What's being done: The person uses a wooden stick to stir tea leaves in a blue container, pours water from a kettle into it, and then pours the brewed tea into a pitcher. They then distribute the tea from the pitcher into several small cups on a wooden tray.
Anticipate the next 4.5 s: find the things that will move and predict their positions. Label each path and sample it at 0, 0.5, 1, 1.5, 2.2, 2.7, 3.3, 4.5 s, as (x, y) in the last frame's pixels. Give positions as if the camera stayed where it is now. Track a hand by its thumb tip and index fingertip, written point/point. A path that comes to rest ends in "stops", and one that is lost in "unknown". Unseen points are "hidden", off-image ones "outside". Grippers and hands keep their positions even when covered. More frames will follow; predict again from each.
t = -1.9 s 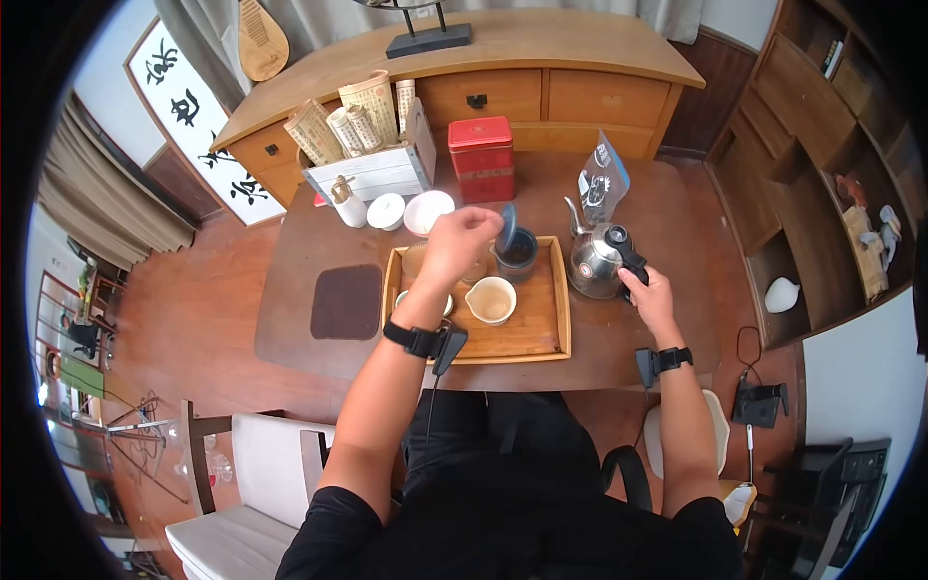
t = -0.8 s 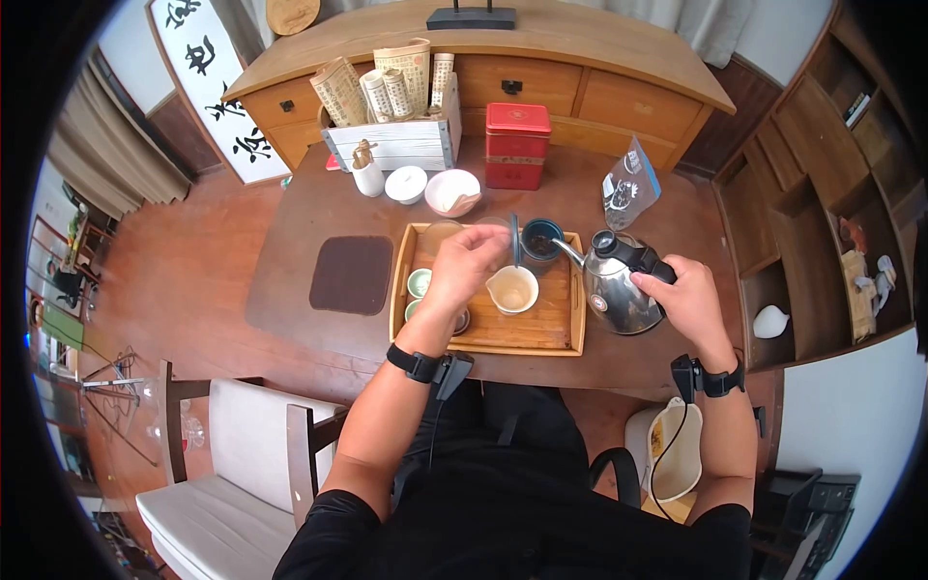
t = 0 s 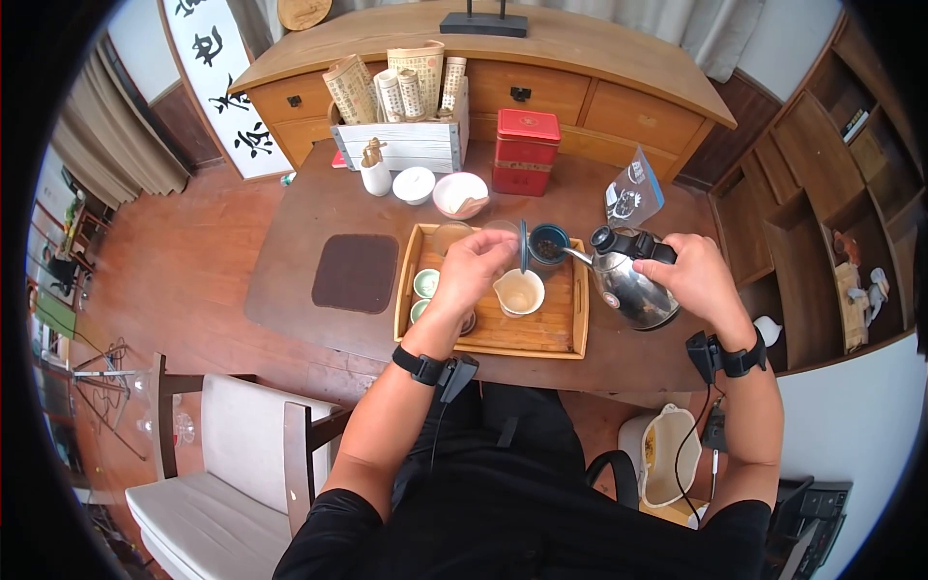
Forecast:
right hand: (642, 266)/(667, 265) (642, 262)/(663, 261) (644, 260)/(666, 258) (639, 261)/(664, 263) (637, 264)/(663, 269) (635, 262)/(666, 268) (634, 259)/(655, 259) (660, 274)/(663, 292)

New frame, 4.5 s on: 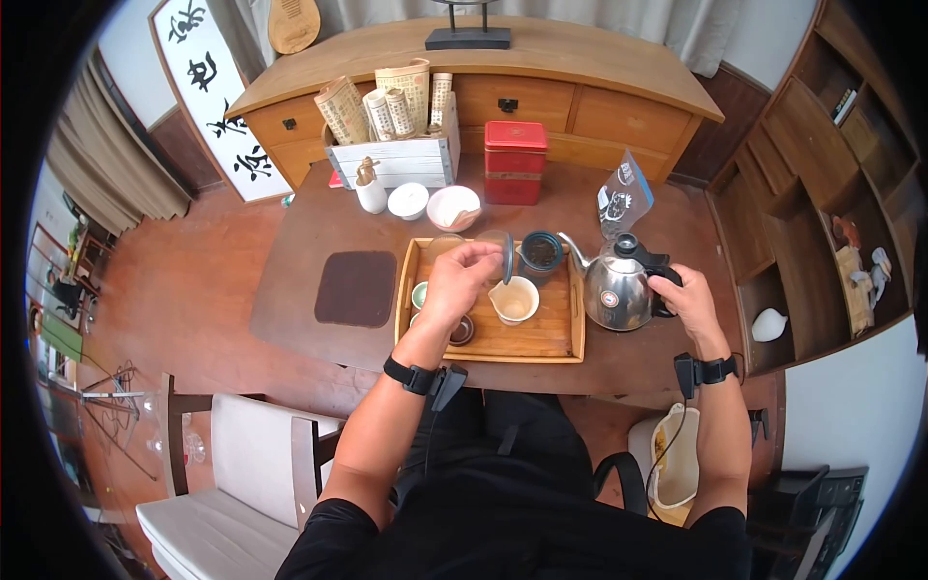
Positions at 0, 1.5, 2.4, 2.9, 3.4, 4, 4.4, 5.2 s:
round blue lid: (508, 258) (517, 225) (536, 230) (539, 233) (549, 249) (549, 247) (546, 234) (543, 224)
left hand: (499, 255)/(501, 252) (514, 224)/(507, 215) (529, 230)/(527, 218) (532, 232)/(529, 220) (546, 250)/(543, 239) (543, 248)/(539, 237) (543, 234)/(540, 222) (539, 223)/(535, 214)

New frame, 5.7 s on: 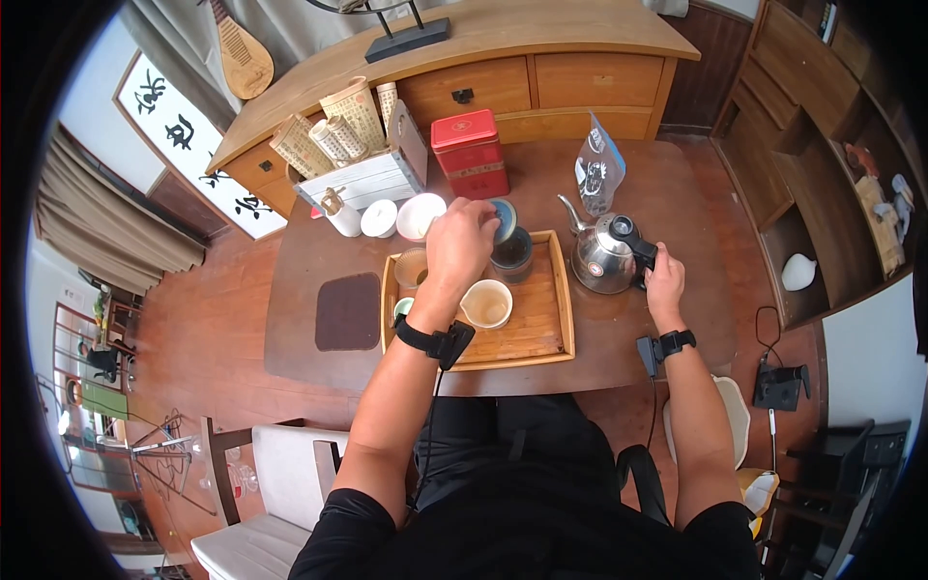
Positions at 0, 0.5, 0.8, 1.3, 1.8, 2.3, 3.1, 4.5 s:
round blue lid: (499, 222) (491, 233) (475, 241) (452, 255) (455, 251) (459, 250) (455, 258) (463, 261)
left hand: (494, 222)/(489, 213) (480, 234)/(473, 222) (465, 244)/(461, 233) (441, 255)/(441, 247) (445, 253)/(443, 243) (450, 252)/(449, 244) (448, 261)/(447, 252) (458, 262)/(455, 254)
right hand: (661, 242)/(642, 267) (660, 243)/(646, 267) (680, 236)/(681, 237) (535, 251)/(537, 242) (557, 276)/(559, 273) (540, 276)/(550, 251) (506, 271)/(516, 220) (507, 269)/(518, 220)

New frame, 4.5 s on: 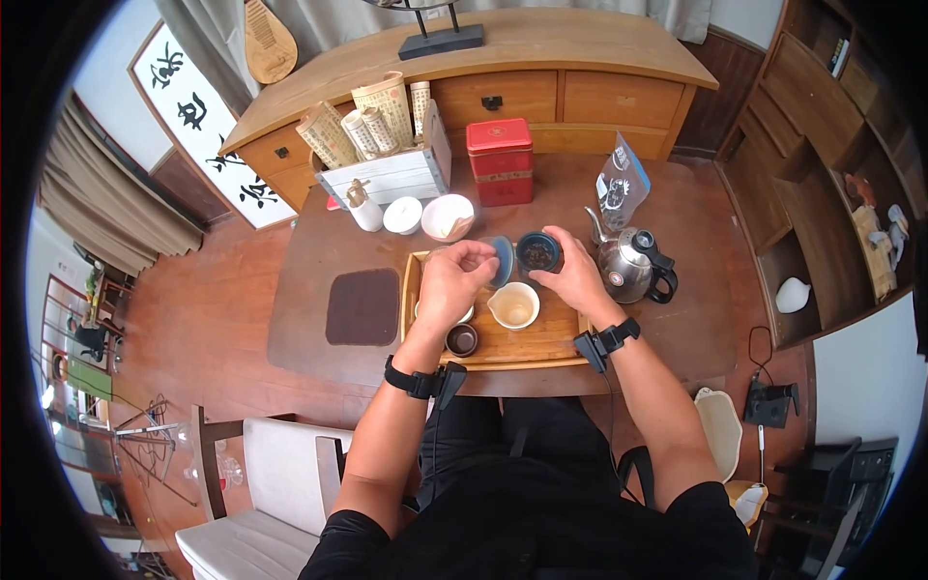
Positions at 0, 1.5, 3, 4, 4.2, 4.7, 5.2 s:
round blue lid: (499, 261) (504, 244) (476, 234) (497, 242) (500, 243) stops
left hand: (494, 262)/(491, 254) (498, 246)/(495, 238) (471, 236)/(467, 228) (491, 245)/(488, 236) (494, 247)/(490, 238) (497, 250)/(493, 241) (500, 252)/(494, 243)
right hand: (534, 273)/(548, 227) (558, 320)/(576, 333) (558, 318)/(575, 333) unknown

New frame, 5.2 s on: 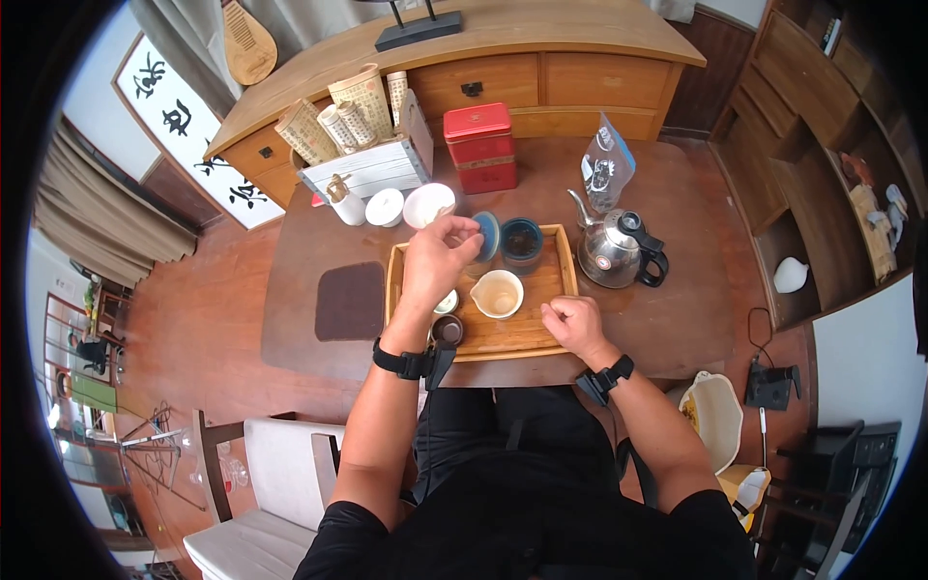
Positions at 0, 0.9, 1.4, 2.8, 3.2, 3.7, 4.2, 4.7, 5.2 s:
round blue lid: (483, 236) (509, 236) (503, 211) (524, 239) (526, 235) (526, 235) (516, 209) (527, 234) (525, 230)
left hand: (478, 240)/(473, 232) (503, 235)/(498, 225) (496, 214)/(491, 201) (522, 236)/(516, 225) (532, 248)/(530, 218) (527, 254)/(528, 218) (522, 230)/(517, 192) (528, 255)/(530, 217) (525, 254)/(529, 213)
right hand: (543, 307)/(561, 321) (604, 326)/(614, 343) stops

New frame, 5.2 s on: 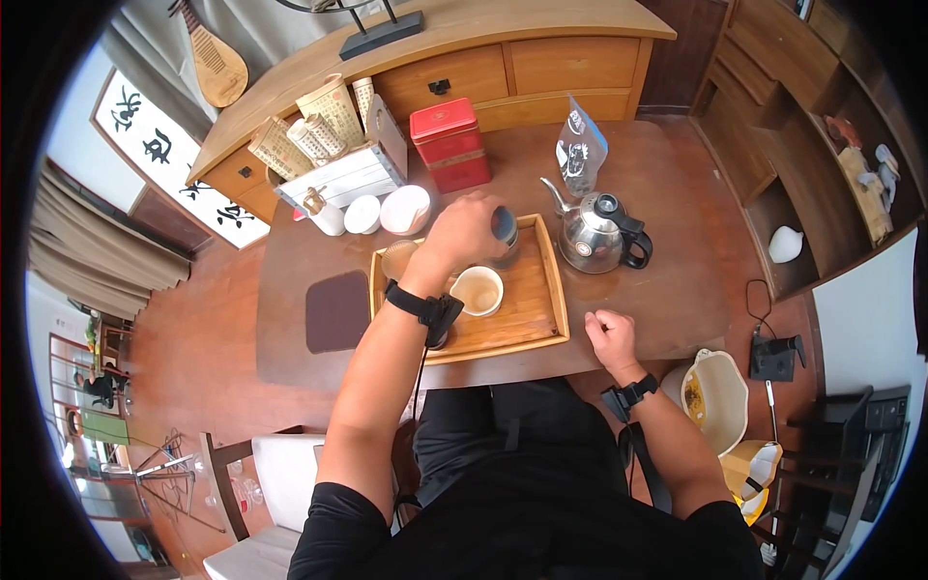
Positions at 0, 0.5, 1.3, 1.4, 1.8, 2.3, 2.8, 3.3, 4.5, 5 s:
round blue lid: (499, 223) (494, 213) (486, 202) (485, 201) (482, 206) (480, 209) (475, 213) (481, 210) (429, 209) (448, 238)
blue tea infuser cup: (503, 231) (499, 221) (495, 211) (494, 209) (492, 214) (489, 217) (484, 220) (489, 217) (437, 216) (454, 244)
left hand: (501, 248)/(501, 206) (500, 241)/(495, 193) (501, 231)/(486, 180) (499, 230)/(484, 180) (498, 234)/(482, 183) (495, 239)/(479, 187) (490, 243)/(476, 193) (493, 238)/(479, 186) (446, 233)/(426, 188) (455, 263)/(444, 223)
right hand: (586, 315)/(601, 330) (586, 315)/(600, 329) (586, 315)/(601, 329) (586, 315)/(601, 329) (585, 308)/(598, 324) outside/(442, 551) outside (539, 486)/(510, 489) (584, 297)/(587, 321) (584, 298)/(587, 321)

